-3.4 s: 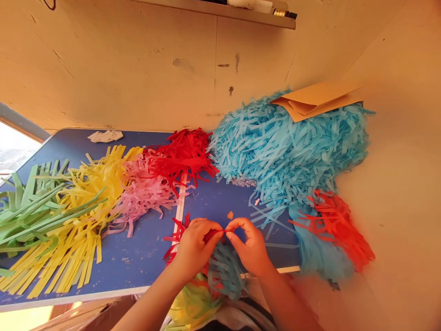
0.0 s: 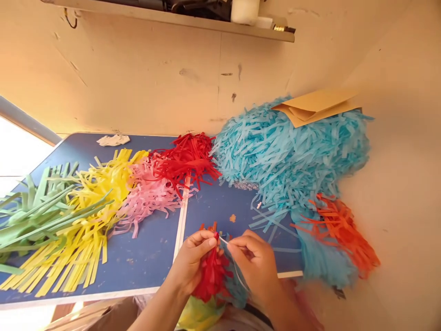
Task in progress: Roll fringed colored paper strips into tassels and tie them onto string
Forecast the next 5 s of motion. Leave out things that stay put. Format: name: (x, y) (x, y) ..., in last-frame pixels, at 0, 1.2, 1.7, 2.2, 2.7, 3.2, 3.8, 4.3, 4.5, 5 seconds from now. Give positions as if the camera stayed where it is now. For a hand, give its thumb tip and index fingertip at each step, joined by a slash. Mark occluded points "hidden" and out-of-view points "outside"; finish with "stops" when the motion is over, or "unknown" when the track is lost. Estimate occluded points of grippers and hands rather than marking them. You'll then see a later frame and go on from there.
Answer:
red paper tassel: (212, 269) (225, 275) (229, 288) (202, 271) stops
white string: (233, 262) (298, 232) (328, 269) (320, 239) stops
multicolored tassel garland: (214, 294) (210, 297) (205, 291) (200, 274) stops
pink fringed paper strip: (148, 191) (148, 191) (148, 191) (148, 191) (150, 195) (139, 196) (145, 205) (131, 204) (103, 189) (110, 183)
left hand: (217, 240)/(214, 239) (245, 264)/(247, 262) (238, 283)/(241, 284) (149, 188)/(153, 187) (142, 201)/(148, 202) (131, 208)/(131, 213) (143, 195)/(138, 200) (98, 184)/(100, 185) outside (143, 171)/(148, 177)

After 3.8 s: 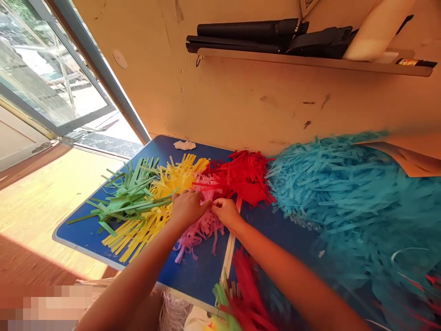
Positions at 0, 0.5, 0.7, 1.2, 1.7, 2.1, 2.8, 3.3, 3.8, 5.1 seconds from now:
pink fringed paper strip: (203, 207) (195, 204) (184, 186) (202, 188) (255, 204) (291, 221) (279, 232) (276, 236) (273, 235) (277, 235)
left hand: (208, 199)/(202, 202) (183, 182)/(182, 183) (143, 136)/(140, 136) (230, 183)/(228, 189) (240, 204)/(244, 202) (272, 234)/(279, 230) (274, 252)/(279, 250) (253, 237)/(265, 225) (263, 228)/(256, 230) (261, 237)/(265, 237)
right hand: (210, 205)/(210, 208) (202, 211)/(202, 207) (193, 217)/(201, 210) (224, 225)/(216, 200) (237, 211)/(236, 208) (333, 232)/(325, 210) (288, 257)/(285, 241) (288, 249)/(282, 247) (281, 232)/(279, 236) (286, 244)/(278, 237)

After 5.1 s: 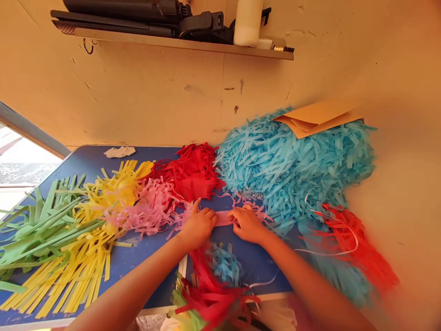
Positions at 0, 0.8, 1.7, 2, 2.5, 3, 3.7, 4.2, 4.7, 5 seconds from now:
left hand: (212, 225)/(217, 224) (210, 212)/(207, 218) (215, 216)/(214, 217) (213, 216)/(213, 218) (209, 215)/(207, 218) (210, 216)/(216, 217) (210, 220)/(217, 219) (209, 217)/(209, 219) (212, 218)/(215, 219) (213, 220)/(220, 219)
right hand: (235, 223)/(228, 219) (233, 208)/(234, 213) (222, 212)/(225, 215) (225, 216)/(226, 217) (235, 213)/(236, 217) (229, 214)/(230, 215) (226, 216)/(226, 218) (234, 215)/(235, 217) stops

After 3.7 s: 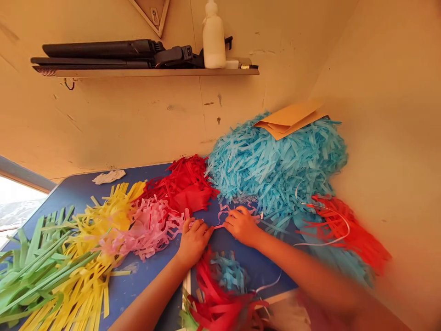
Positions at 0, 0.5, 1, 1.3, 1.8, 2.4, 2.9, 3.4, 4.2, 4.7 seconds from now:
pink fringed paper strip: (218, 226) (220, 226) (223, 225) (223, 225) (218, 225) (222, 248) (223, 258) (161, 257) (199, 273) (211, 272)
left hand: (209, 230)/(216, 228) (207, 228)/(208, 230) (211, 229)/(214, 229) (212, 231)/(219, 228) (216, 228)/(217, 229) (214, 240)/(218, 240) (218, 251)/(221, 248) (160, 234)/(161, 234) (222, 234)/(222, 241) (217, 238)/(215, 243)
right hand: (224, 224)/(225, 226) (232, 222)/(233, 224) (235, 220)/(234, 221) (234, 220)/(233, 221) (219, 226)/(220, 229) (220, 242)/(222, 244) (220, 244)/(218, 244) (252, 201)/(251, 201) (246, 216)/(242, 216) (228, 236)/(222, 235)

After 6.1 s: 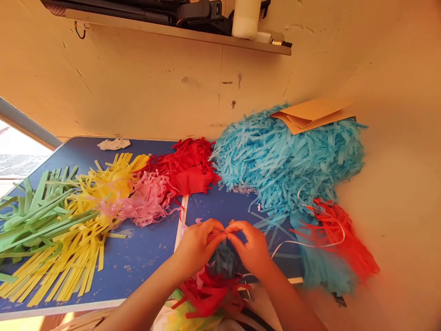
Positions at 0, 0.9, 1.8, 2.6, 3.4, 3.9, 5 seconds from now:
white string: (317, 246) (317, 246) (317, 246) (317, 246) (317, 246) (314, 238) (290, 240)
pink fringed paper strip: (203, 246) (208, 240) (216, 237) (208, 224) (212, 231) (210, 230) (200, 243)
left hand: (223, 232)/(223, 235) (226, 234)/(227, 229) (227, 228)/(232, 232) (232, 226)/(234, 230) (235, 228)/(237, 230) (227, 225)/(223, 228) (206, 218)/(204, 218)
right hand: (230, 232)/(227, 231) (231, 231)/(229, 235) (235, 230)/(229, 230) (239, 227)/(234, 228) (243, 228)/(238, 230) (289, 195)/(287, 196) (312, 194)/(309, 193)

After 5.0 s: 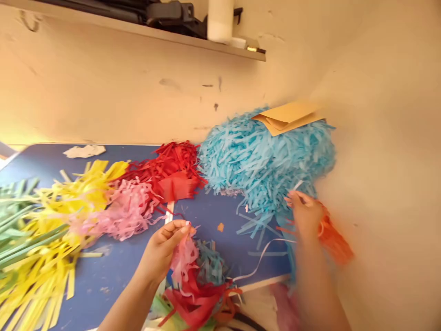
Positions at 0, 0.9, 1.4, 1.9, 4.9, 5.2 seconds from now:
white string: (276, 241) (247, 223) (250, 223) (250, 223) hidden hidden
pink fringed paper strip: (184, 256) (186, 263) (189, 268) (192, 267) (169, 276) (169, 276)
yellow fringed paper strip: hidden hidden hidden hidden (64, 224) (62, 241)
left hand: (190, 228)/(189, 228) (196, 234)/(193, 235) (200, 234)/(198, 236) (207, 242)/(204, 238) (92, 215)/(83, 215) (49, 218)/(59, 220)
right hand: (293, 194)/(291, 193) (212, 238)/(212, 251) (213, 242)/(209, 252) (216, 234)/(212, 238) unknown

